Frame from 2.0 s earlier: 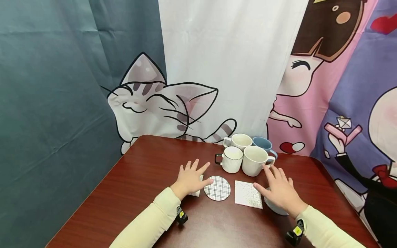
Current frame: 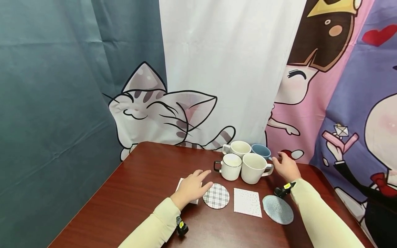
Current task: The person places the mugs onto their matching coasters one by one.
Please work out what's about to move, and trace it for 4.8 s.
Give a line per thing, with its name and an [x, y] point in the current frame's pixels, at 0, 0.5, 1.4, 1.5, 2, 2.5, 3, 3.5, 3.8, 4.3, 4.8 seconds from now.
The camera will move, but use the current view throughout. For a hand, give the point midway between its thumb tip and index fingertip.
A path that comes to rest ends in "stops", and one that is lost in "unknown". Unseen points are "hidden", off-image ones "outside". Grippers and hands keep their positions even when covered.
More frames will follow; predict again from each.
blue mug: [261, 153] [262, 153] [263, 154] [265, 154] [270, 158] [274, 160] [273, 159] [274, 159] [274, 159] [273, 159] [277, 161]
right hand: [276, 156] [273, 160] [274, 164] [275, 164] [280, 167] [277, 171] [276, 169] [275, 169] [275, 168] [275, 169] [279, 170]

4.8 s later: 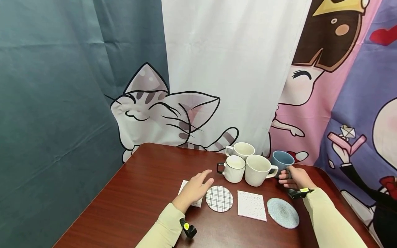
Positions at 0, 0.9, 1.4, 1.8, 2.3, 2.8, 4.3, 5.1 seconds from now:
blue mug: [282, 163] [284, 164] [285, 164] [287, 167] [292, 169] [296, 172] [297, 187] [292, 193]
left hand: [212, 176] [211, 175] [212, 176] [213, 176] [217, 179] [231, 185] [276, 225] [275, 225]
right hand: [284, 173] [282, 170] [283, 170] [288, 171] [293, 175] [297, 180] [300, 197] [296, 206]

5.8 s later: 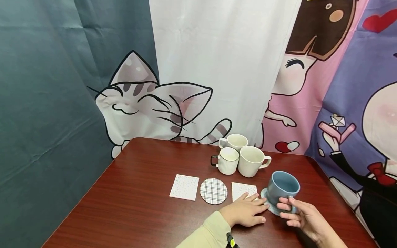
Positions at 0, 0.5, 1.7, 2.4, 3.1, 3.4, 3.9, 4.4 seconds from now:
right hand: [286, 201] [284, 202] [284, 202] [283, 202] [287, 205] [294, 206] [305, 203] [296, 179]

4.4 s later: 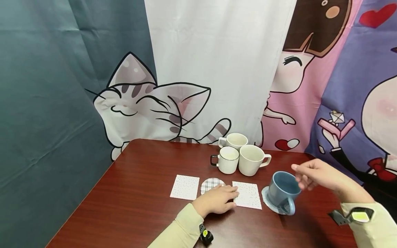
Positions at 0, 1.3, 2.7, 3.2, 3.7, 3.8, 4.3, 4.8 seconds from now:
right hand: [296, 176] [249, 152] [250, 153] [251, 155] [252, 159] [251, 157] [251, 155] [251, 160]

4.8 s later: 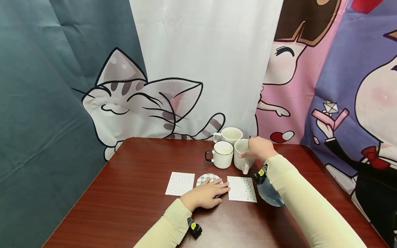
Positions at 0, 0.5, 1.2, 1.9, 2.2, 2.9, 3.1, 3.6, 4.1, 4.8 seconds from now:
right hand: [245, 155] [247, 146] [247, 165] [241, 162] [240, 161] [240, 161] [240, 161] [240, 159] [241, 161] [239, 172]

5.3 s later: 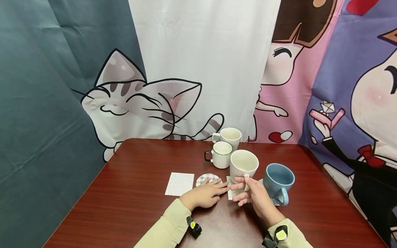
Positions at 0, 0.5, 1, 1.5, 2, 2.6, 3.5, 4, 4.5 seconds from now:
large cream-white mug: [244, 167] [244, 173] [243, 175] stops
right hand: [238, 178] [239, 186] [239, 187] [240, 189] [240, 189] [240, 192] [250, 189] [248, 177] [242, 166]

